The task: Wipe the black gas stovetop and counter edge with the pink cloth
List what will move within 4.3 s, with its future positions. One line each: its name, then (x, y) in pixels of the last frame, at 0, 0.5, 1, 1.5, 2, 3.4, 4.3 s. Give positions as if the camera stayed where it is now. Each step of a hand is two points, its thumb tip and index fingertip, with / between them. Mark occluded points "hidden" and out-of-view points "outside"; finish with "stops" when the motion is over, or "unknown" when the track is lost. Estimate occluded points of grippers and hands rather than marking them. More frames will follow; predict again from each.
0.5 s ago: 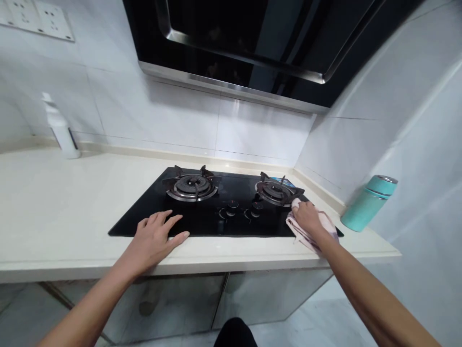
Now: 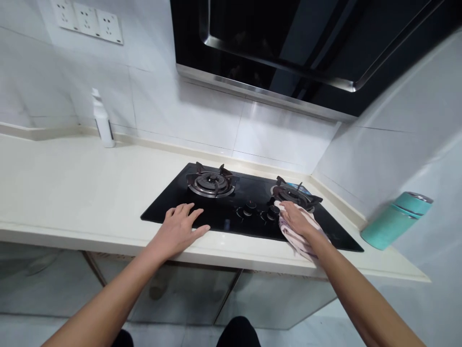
pink cloth: (299, 231) (298, 243) (258, 252) (235, 221) hidden (178, 231) (296, 250)
left hand: (206, 226)/(201, 211) (207, 226)/(203, 211) (208, 228)/(203, 213) (208, 229)/(203, 216) (212, 231)/(202, 205) (137, 206)/(142, 204) (143, 208)/(144, 209)
right hand: (283, 210)/(278, 209) (282, 221)/(279, 221) (239, 232)/(235, 225) (227, 197)/(230, 195) unknown

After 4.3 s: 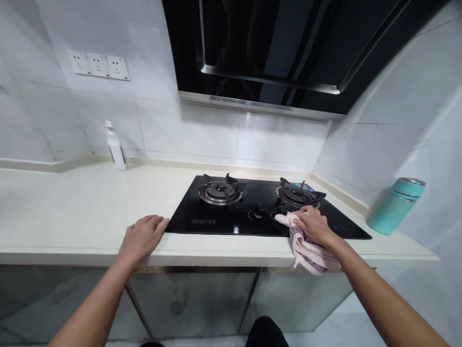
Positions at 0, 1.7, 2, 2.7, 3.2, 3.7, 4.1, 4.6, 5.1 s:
pink cloth: (309, 245) (266, 202) (261, 206) (247, 204) (266, 204) (265, 199) (263, 201) (264, 206) (264, 207)
right hand: (297, 220)/(292, 216) (251, 197)/(255, 193) (249, 200)/(251, 199) (247, 207)/(244, 201) (270, 210)/(264, 201) (267, 207)/(266, 195) (258, 200)/(264, 195) (267, 207)/(262, 193) (274, 221)/(259, 202)

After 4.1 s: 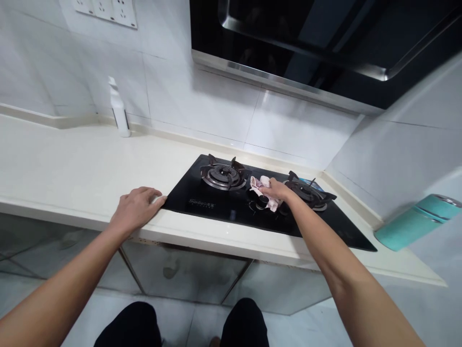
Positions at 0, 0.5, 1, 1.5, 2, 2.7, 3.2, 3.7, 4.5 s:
pink cloth: (266, 192) (266, 198) (266, 198) (267, 189) (282, 193) (276, 238) (194, 217) (194, 221) (234, 233)
left hand: (164, 197)/(163, 199) (164, 198)/(163, 200) (165, 198)/(163, 200) (165, 198)/(163, 201) (165, 198)/(163, 200) (166, 199)/(164, 199) (165, 198)/(163, 200) (167, 197)/(170, 193) (260, 245)/(249, 219)
right hand: (260, 191)/(268, 186) (270, 199)/(267, 184) (274, 215)/(262, 193) (273, 202)/(267, 188) (287, 200)/(289, 199) (279, 244)/(279, 237) (178, 238)/(181, 215) (273, 250)/(271, 238) (281, 253)/(280, 238)

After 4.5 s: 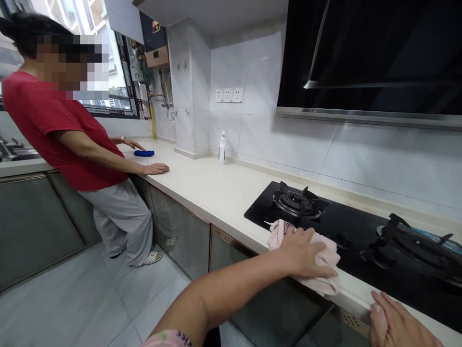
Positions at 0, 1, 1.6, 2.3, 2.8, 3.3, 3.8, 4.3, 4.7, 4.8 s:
pink cloth: (307, 255) (249, 236) (319, 280) (212, 215) (287, 262) (278, 237) (284, 238) (218, 200) (204, 202) (217, 215)
left hand: (341, 278)/(325, 247) (267, 241)/(263, 229) (333, 310)/(334, 278) (219, 215)/(219, 208) (298, 250)/(297, 248) (255, 189)/(254, 186) (321, 252)/(313, 234) (238, 199)/(226, 190) (220, 198)/(214, 197) (233, 214)/(228, 208)

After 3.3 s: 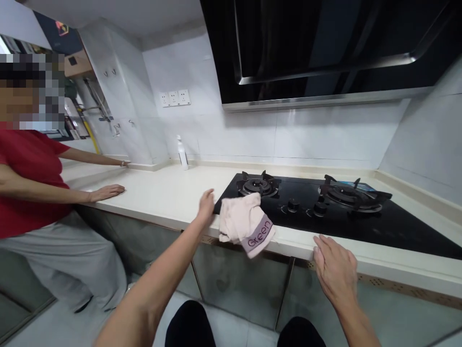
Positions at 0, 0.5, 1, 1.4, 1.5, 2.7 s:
pink cloth: (245, 224) (252, 223) (186, 208) (172, 215) (187, 223) (167, 217)
left hand: (215, 187)/(215, 185) (279, 224)/(273, 212) (205, 201)/(193, 196) (187, 206)/(181, 207) (202, 217)/(197, 213) (168, 230)/(172, 214)

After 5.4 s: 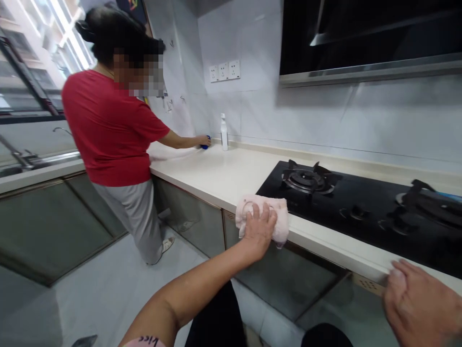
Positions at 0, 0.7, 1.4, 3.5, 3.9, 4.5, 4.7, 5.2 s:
pink cloth: (263, 219) (285, 231) (336, 246) outside outside outside (395, 253) (306, 224)
left hand: (266, 225)/(274, 212) (273, 220)/(280, 213) (262, 190)/(256, 185) unknown
right hand: (394, 272)/(386, 261) (281, 226)/(283, 207) (328, 255)/(336, 237) outside unknown

